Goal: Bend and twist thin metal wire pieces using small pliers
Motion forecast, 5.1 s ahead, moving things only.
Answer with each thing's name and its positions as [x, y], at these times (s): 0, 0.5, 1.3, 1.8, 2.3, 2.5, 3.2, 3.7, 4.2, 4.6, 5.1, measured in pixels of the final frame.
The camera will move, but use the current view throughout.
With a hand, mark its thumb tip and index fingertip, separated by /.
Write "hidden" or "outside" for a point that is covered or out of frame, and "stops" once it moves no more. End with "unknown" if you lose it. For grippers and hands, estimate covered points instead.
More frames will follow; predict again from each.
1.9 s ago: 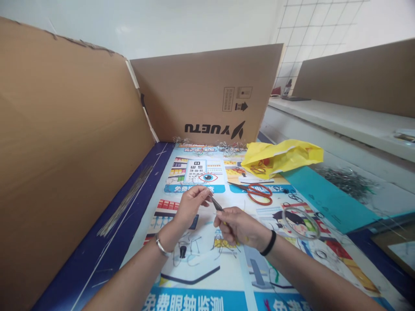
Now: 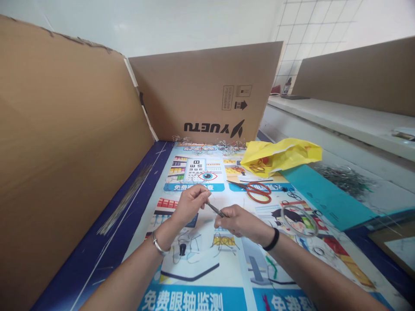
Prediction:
small dark pliers with yellow handles: [219, 213] [221, 212] [217, 210] [220, 209] [221, 211] [222, 213] [221, 208] [221, 207] [223, 207] stops
left hand: [210, 193]/[209, 198] [210, 192]/[209, 198] [207, 191]/[208, 195] [211, 194]/[210, 193] [207, 197]/[206, 198] [207, 199]/[206, 198] [212, 191]/[206, 192] [212, 192]/[209, 193] [210, 195]/[214, 195] [206, 198]/[211, 201] [202, 200]/[211, 202]
right hand: [217, 224]/[218, 228] [219, 218]/[226, 225] [212, 214]/[214, 224] [216, 217]/[214, 220] [218, 221]/[215, 224] [220, 219]/[224, 225] [216, 212]/[223, 220] [215, 210]/[225, 218] [219, 212]/[218, 216] [223, 211]/[219, 215] [225, 211]/[226, 215]

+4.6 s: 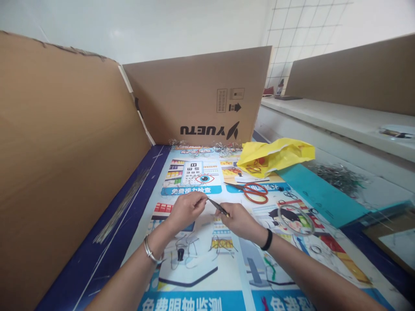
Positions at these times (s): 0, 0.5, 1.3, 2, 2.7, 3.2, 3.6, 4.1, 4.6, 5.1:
small dark pliers with yellow handles: [220, 209] [223, 209] [224, 209] [222, 202] [223, 199] [229, 195] [229, 196] [232, 192] [233, 190] [229, 193]
thin silver wire figure: [206, 200] [207, 203] [209, 201] [214, 209] [215, 209] [195, 182] [197, 186] [200, 197] [209, 203] [209, 208]
left hand: [203, 200]/[208, 204] [199, 203]/[208, 204] [207, 197]/[211, 197] [211, 210]/[213, 206] [213, 210]/[216, 207] [193, 186]/[194, 184] [196, 183]/[197, 187] [198, 186]/[196, 190] [199, 196]/[198, 198] [198, 197]/[199, 198]
right hand: [220, 213]/[216, 217] [223, 213]/[223, 217] [222, 217]/[218, 221] [217, 210]/[218, 212] [217, 207]/[221, 210] [222, 201]/[224, 204] [223, 202]/[224, 204] [227, 199]/[227, 201] [228, 199]/[222, 195] [226, 202]/[225, 200]

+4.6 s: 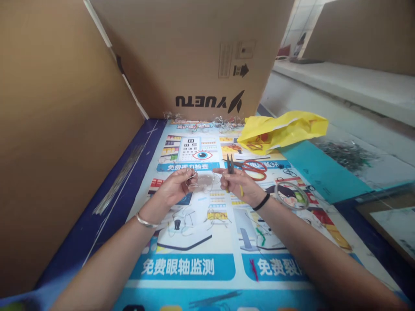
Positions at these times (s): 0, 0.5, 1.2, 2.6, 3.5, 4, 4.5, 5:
thin silver wire figure: [205, 181] [205, 186] [206, 182] [211, 182] [209, 180] [210, 184] stops
left hand: [194, 174]/[193, 176] [194, 175]/[195, 176] [193, 173]/[195, 176] [179, 219]/[188, 213] [176, 211]/[182, 197] [167, 200]/[175, 190] [173, 198]/[177, 188] [178, 159]/[183, 160]
right hand: [225, 177]/[219, 173] [223, 180]/[222, 178] stops

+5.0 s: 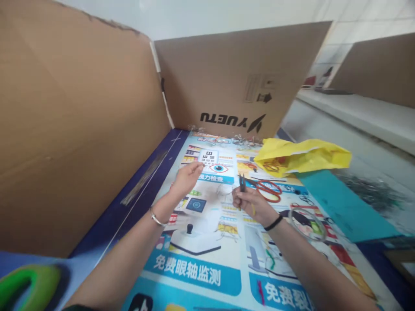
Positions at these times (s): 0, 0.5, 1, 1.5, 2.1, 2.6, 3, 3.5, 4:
small dark pliers with yellow handles: [243, 186] [248, 186] [245, 188] [245, 188] [259, 178] [256, 185] [255, 185] [251, 187] [252, 186]
thin silver wire figure: [228, 197] [231, 191] [228, 194] [229, 195] [236, 191] [236, 195] [234, 195] [230, 193] [230, 193]
left hand: [202, 167]/[205, 168] [225, 185]/[223, 187] [219, 186]/[220, 185] [219, 186]/[224, 181] [223, 190]/[229, 188] [227, 193]/[231, 193] [225, 189]/[227, 191] [220, 184]/[220, 185] [219, 185]/[219, 186]
right hand: [239, 194]/[239, 194] [243, 195]/[242, 194] [240, 196]/[240, 195] [241, 197]/[241, 196] [249, 183]/[250, 184] [246, 187]/[247, 190] stops

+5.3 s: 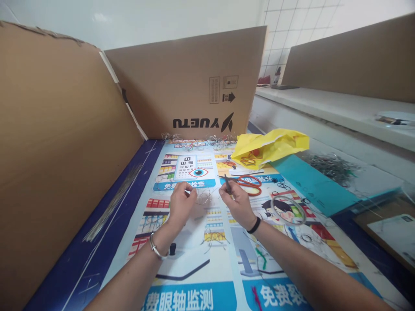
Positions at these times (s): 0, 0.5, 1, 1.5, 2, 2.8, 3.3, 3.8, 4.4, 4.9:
thin silver wire figure: [207, 198] [207, 198] [211, 197] [213, 199] [216, 200] [214, 204] [213, 206] [214, 206] [215, 207] [215, 209]
left hand: [193, 190]/[192, 193] [196, 191]/[194, 196] [202, 201]/[206, 187] [206, 196]/[215, 192] [207, 196]/[213, 196] [207, 198]/[213, 200] [207, 201]/[214, 202] [207, 202]/[215, 204] stops

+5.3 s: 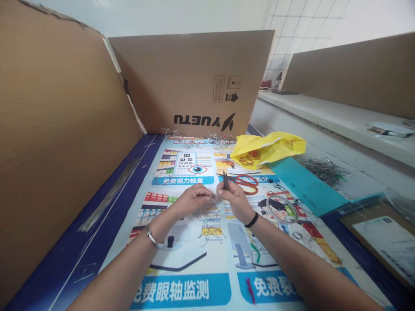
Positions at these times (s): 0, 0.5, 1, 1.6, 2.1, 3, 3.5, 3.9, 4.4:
small dark pliers with yellow handles: [226, 182] [226, 182] [223, 185] [216, 190] [214, 191] stops
left hand: [210, 198]/[214, 199] [213, 200]/[212, 201] [211, 196]/[208, 198] [203, 190]/[203, 194] [202, 191]/[204, 195] stops
right hand: [219, 191]/[220, 191] [219, 190]/[219, 191] [220, 189]/[219, 191] [227, 191]/[226, 193] [225, 191]/[224, 195] [226, 194]/[225, 197] stops

